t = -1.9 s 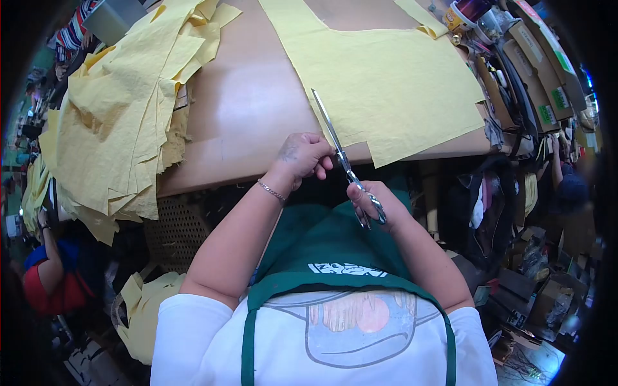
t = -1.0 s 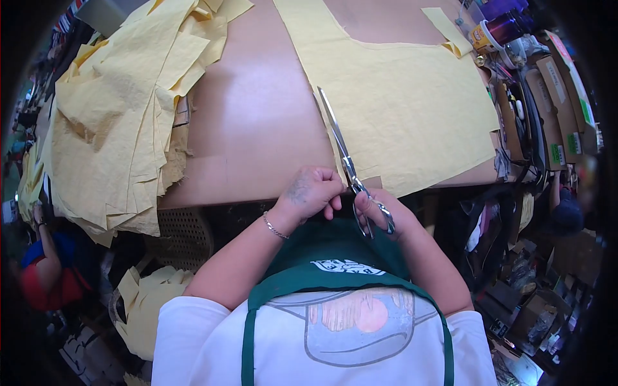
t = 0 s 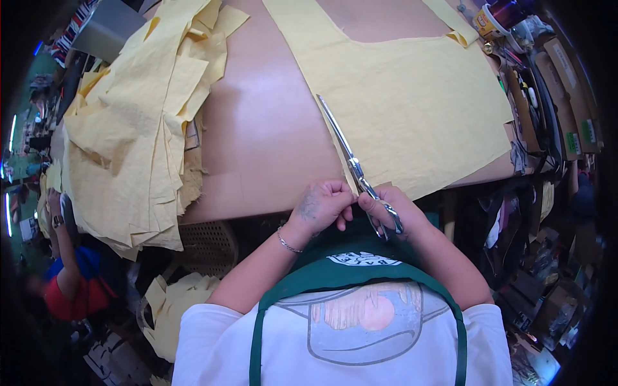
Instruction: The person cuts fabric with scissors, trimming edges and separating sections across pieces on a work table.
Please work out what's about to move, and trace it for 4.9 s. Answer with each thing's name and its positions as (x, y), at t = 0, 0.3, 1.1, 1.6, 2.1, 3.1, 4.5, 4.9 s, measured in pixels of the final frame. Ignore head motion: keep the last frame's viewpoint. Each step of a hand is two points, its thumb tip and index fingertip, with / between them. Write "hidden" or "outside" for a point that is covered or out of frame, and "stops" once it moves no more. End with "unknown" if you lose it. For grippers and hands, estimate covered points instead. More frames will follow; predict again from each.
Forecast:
large metal scissors: (355, 167) (344, 144) (345, 141) (329, 112) (329, 116) (362, 174) (322, 118) (323, 116)
U-shaped yellow fabric piece: (410, 106) (408, 104) (407, 104) (406, 97) (407, 97) (400, 93) stops
thin yellow fabric strip: (344, 164) (342, 164) (337, 151) (333, 143) (334, 146) (322, 139) (302, 94) (298, 94)
left hand: (355, 196)/(354, 204) (354, 195)/(352, 206) (352, 196)/(351, 205) (352, 197)/(350, 205) (352, 197)/(351, 205) (334, 199)/(331, 206) (286, 70)/(282, 70) (281, 67)/(278, 71)
right hand: (356, 193)/(367, 215) (350, 160)/(359, 197) (344, 164)/(368, 193) (331, 123)/(351, 162) (327, 129)/(350, 163) (367, 208)/(386, 219) (322, 131)/(335, 170) (319, 130)/(339, 165)

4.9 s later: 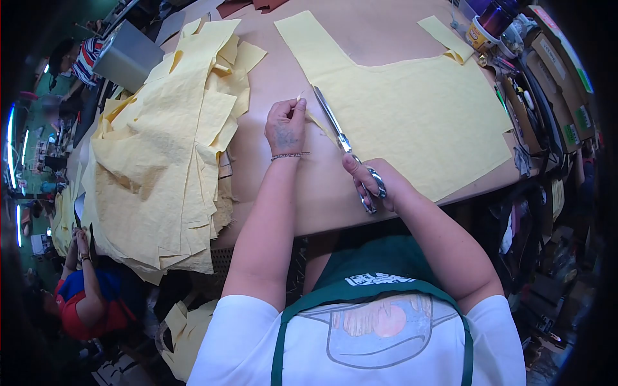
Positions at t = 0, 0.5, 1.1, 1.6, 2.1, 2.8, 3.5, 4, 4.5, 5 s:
large metal scissors: (345, 145) (344, 144) (345, 145) (346, 144) (342, 138) (338, 129) (340, 131) (332, 123) (327, 119) (324, 115)
left hand: (302, 102)/(300, 104) (301, 101)/(298, 105) (301, 104)/(291, 95) (305, 96)/(299, 92) (299, 89)/(295, 89) (299, 91)/(295, 90) (300, 91)/(295, 90) (301, 92)/(297, 92) stops
right hand: (342, 158)/(361, 188) (339, 160)/(365, 186) (350, 153)/(365, 189) (354, 149)/(362, 187) (344, 148)/(358, 182) (334, 142)/(358, 173) (332, 147)/(361, 174) (330, 134)/(354, 164) (322, 129)/(348, 159) (319, 126)/(344, 156)

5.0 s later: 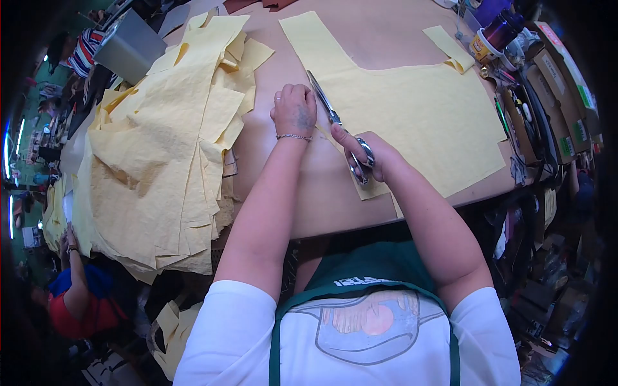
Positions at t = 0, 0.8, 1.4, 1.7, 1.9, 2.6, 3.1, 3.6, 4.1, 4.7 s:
large metal scissors: (334, 118) (328, 111) (317, 90) (318, 91) (318, 91) (445, 126) (444, 146) (474, 163) (413, 203) (383, 195)
U-shaped yellow fabric piece: (411, 122) (411, 122) (411, 122) (411, 122) (411, 122) (411, 122) (411, 122) (435, 161) (449, 165) (449, 165)
thin yellow fabric strip: (325, 135) (325, 135) (325, 135) (326, 136) (326, 136) (327, 205) hidden hidden hidden hidden
left hand: (311, 95)/(307, 95) (312, 95)/(308, 96) (310, 96)/(307, 95) (311, 96)/(307, 97) (310, 96)/(307, 97) (307, 249)/(298, 247) (335, 228)/(329, 207) (404, 230)/(405, 189) (377, 231)/(380, 220) (384, 253)/(387, 246)
right hand: (330, 128)/(350, 159) (321, 121)/(345, 149) (313, 93)/(334, 124) (314, 97)/(336, 125) (313, 98)/(335, 128) (430, 161)/(455, 160) (441, 176)/(465, 159) (461, 203)/(477, 197) (434, 226)/(429, 239) (417, 196)/(395, 234)

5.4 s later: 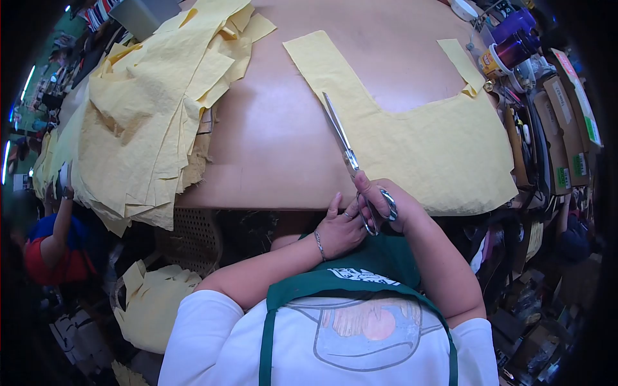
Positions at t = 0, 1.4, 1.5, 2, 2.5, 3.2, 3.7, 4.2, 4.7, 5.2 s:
large metal scissors: (351, 160) (348, 147) (348, 147) (349, 145) (348, 145) (347, 144) (343, 142) stops
left hand: (363, 231)/(375, 217) (361, 228)/(377, 214) (360, 228)/(377, 214) (362, 228)/(378, 211) (362, 227)/(378, 212) (362, 227)/(377, 213) (363, 230)/(379, 212) (363, 229)/(380, 211) (315, 154)/(310, 142) (308, 94)/(303, 90)
right hand: (356, 173)/(362, 211) (348, 167)/(367, 200) (346, 170)/(368, 197) (347, 165)/(368, 192) (349, 163)/(371, 194) (346, 163)/(370, 191) (343, 158)/(363, 192) (338, 154)/(363, 187) (339, 158)/(364, 185) (336, 160)/(359, 189)

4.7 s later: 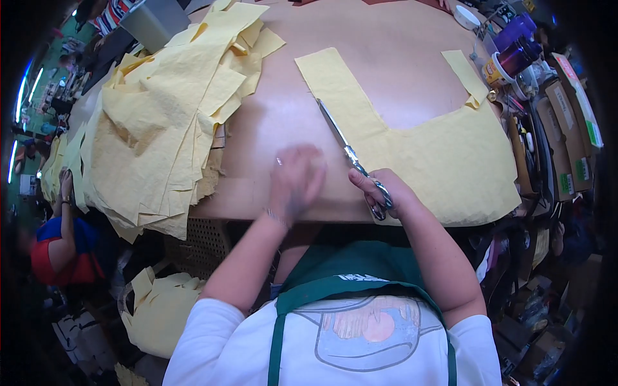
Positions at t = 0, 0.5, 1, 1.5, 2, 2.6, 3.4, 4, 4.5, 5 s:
large metal scissors: (351, 154) (349, 155) (343, 143) (337, 136) (338, 136) (334, 129) (328, 120) (324, 111) (317, 100) (311, 92)
left hand: (325, 169)/(320, 158) (317, 110)/(312, 106) (314, 108)/(311, 106) (313, 106)/(307, 102) (312, 106)/(306, 101) (313, 107)/(309, 105) (313, 107)/(310, 105) (313, 108)/(308, 103) stops
right hand: (347, 173)/(371, 199) (345, 175)/(366, 202) (341, 160)/(360, 189) (337, 151)/(357, 181) (336, 152)/(360, 181) (334, 139)/(353, 172) (324, 133)/(350, 162) (319, 122)/(346, 151) (311, 111)/(337, 137) (302, 98)/(326, 124)

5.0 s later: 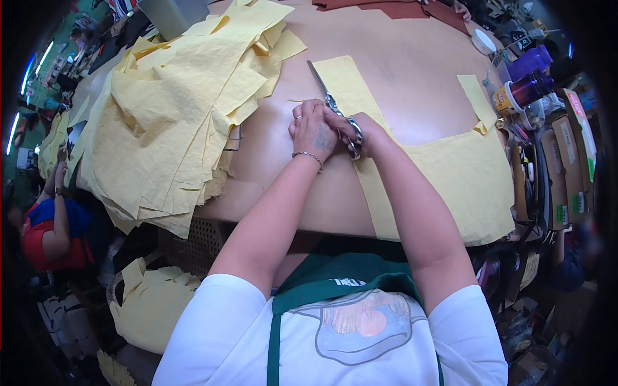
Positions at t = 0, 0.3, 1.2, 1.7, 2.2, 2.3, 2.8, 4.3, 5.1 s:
large metal scissors: (331, 103) (377, 92) (499, 272) (469, 293) (460, 284) (461, 284) (455, 291) (453, 274) (456, 270)
U-shaped yellow fabric piece: (440, 180) (440, 180) (456, 201) (403, 161) (405, 182) (406, 205) (438, 163) (434, 200) (434, 200)
left hand: (331, 119)/(326, 109) (323, 134)/(321, 124) (407, 176)/(392, 141) (331, 126)/(321, 97) (365, 201)/(345, 166) (380, 231)/(358, 195) (465, 192)/(457, 157) unknown
right hand: (322, 109)/(342, 137) (382, 113)/(379, 138) (480, 290)/(485, 291) (451, 310)/(453, 313) (442, 304)/(447, 306) (443, 304)/(447, 306) (438, 313)/(438, 312) (446, 295)/(436, 301) (453, 289)/(438, 296)

